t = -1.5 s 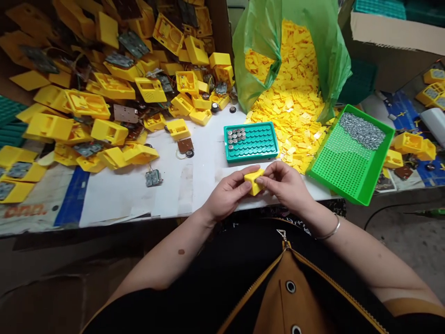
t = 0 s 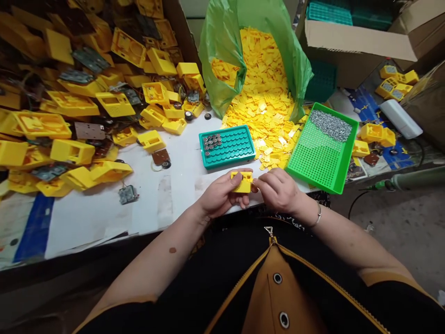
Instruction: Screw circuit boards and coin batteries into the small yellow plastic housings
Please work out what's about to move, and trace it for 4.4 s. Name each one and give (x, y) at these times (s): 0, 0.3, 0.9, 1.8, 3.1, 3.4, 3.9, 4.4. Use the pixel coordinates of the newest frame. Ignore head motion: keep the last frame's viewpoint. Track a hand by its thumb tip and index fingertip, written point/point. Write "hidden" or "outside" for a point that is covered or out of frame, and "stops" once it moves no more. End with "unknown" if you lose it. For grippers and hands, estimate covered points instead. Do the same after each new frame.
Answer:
small yellow plastic housing: (242, 182) (246, 177) (248, 185) (267, 185) (285, 182) stops
electric screwdriver: (417, 178) (417, 178) (417, 178) hidden (421, 105) (418, 152) (415, 163) (404, 156)
flat yellow battery cover: hidden hidden (251, 181) (269, 181) (287, 179) stops
left hand: (247, 176)/(251, 173) (258, 187)/(253, 169) (259, 198)/(257, 176) (274, 176)/(270, 179) (289, 175)/(290, 179) (288, 173)/(289, 177) (288, 173)/(289, 178) (293, 173)/(290, 179)
right hand: (258, 186)/(253, 187) (256, 179)/(255, 179) (249, 185)/(254, 165) unknown

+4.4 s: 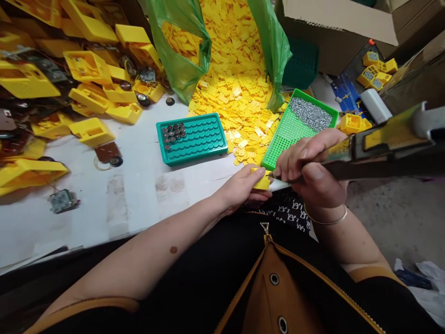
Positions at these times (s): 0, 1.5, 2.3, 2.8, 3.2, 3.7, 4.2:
small yellow plastic housing: (92, 132) (134, 193) (200, 189) (209, 191) (207, 201) (214, 191) (212, 189)
small wired circuit board: (107, 152) (169, 216) (217, 176) (213, 167) (213, 178) (222, 174) hidden
electric screwdriver: (379, 153) hidden (366, 148) stops
left hand: (269, 167)/(267, 174) (96, 229)/(118, 171) (191, 202)/(195, 201) (212, 202)/(196, 171) (214, 212)/(205, 190) (226, 208)/(212, 182) (219, 205)/(209, 181)
right hand: (306, 168)/(297, 160) (193, 236)/(189, 189) (232, 177)/(227, 172) (234, 181)/(230, 181) (238, 193)/(241, 191) (221, 198)/(222, 195) (222, 198)/(222, 194)

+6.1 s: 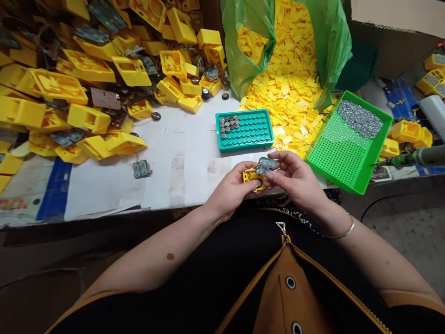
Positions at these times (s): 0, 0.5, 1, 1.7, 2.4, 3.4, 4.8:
small yellow plastic housing: (252, 178) (256, 179) (257, 181) (256, 183) (255, 183) (308, 181) (307, 178)
small wired circuit board: (267, 166) (263, 185) (261, 183) (257, 185) (256, 183) (308, 181) (308, 179)
electric screwdriver: (431, 154) (431, 154) (431, 154) (431, 154) (431, 154) outside outside
left hand: (264, 184)/(260, 169) (261, 184)/(262, 168) (262, 195)/(265, 170) (261, 200)/(267, 170) (258, 177)/(264, 170) (312, 183)/(315, 175) (317, 178)/(313, 175)
right hand: (265, 175)/(269, 159) (272, 190)/(261, 182) (272, 185)/(257, 175) (266, 186)/(261, 179) (264, 186)/(258, 173) outside (440, 98)/(440, 83)

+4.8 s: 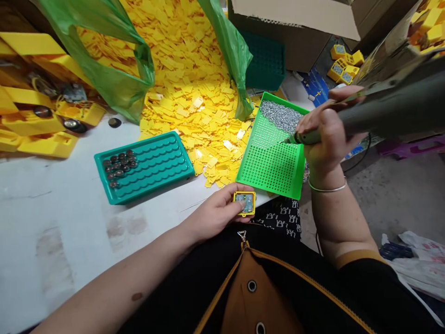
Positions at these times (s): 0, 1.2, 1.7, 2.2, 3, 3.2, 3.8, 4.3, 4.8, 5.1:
small yellow plastic housing: (244, 203) (245, 202) (246, 204) (166, 230) (135, 238) (123, 239) (118, 228) (117, 229) (133, 229) (125, 227)
small wired circuit board: (245, 203) (245, 202) (246, 204) (165, 232) hidden hidden hidden hidden hidden hidden
left hand: (251, 202)/(252, 194) (254, 206)/(257, 193) (247, 208)/(254, 193) (180, 237)/(177, 203) (120, 254)/(161, 214) (96, 252)/(149, 208) (101, 236)/(126, 201) (105, 235)/(133, 198) (109, 233)/(142, 202) (104, 230)/(136, 203)

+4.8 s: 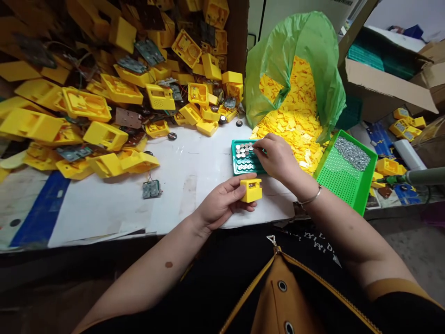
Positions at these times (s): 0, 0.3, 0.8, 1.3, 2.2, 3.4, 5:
small yellow plastic housing: (252, 190) (250, 187) (248, 185) (250, 186) (253, 195) (265, 195) (303, 204)
electric screwdriver: (427, 176) (427, 176) (427, 176) (427, 176) (427, 176) (427, 176) outside
silver coin battery: hidden hidden (253, 145) (254, 182) hidden hidden hidden
left hand: (248, 186)/(255, 176) (247, 183)/(254, 175) (246, 182)/(251, 173) (249, 184)/(253, 172) (253, 193)/(258, 180) (266, 181)/(274, 188) (314, 198)/(305, 200)
right hand: (256, 150)/(253, 150) (260, 149)/(257, 153) (256, 146)/(254, 151) (252, 184)/(256, 186) (250, 193)/(260, 181) (280, 197)/(275, 197) outside

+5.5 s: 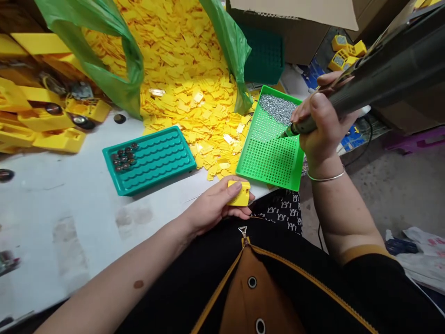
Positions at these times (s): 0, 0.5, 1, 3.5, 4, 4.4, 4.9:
small yellow plastic housing: (239, 193) (239, 193) (239, 191) (86, 331) hidden hidden hidden
small yellow plastic housing: outside outside outside outside outside (120, 215) (163, 221)
small wired circuit board: (6, 263) (6, 263) (6, 263) (6, 263) outside (130, 248) (196, 216)
electric screwdriver: (379, 83) (367, 80) (381, 67) (300, 259) hidden hidden hidden
left hand: (246, 183)/(246, 186) (246, 183)/(248, 188) (246, 184)/(247, 188) (112, 333)/(121, 302) outside (56, 248)/(44, 230) (149, 255)/(150, 216)
right hand: (319, 92)/(314, 83) (303, 94)/(302, 78) (301, 98)/(304, 89) unknown

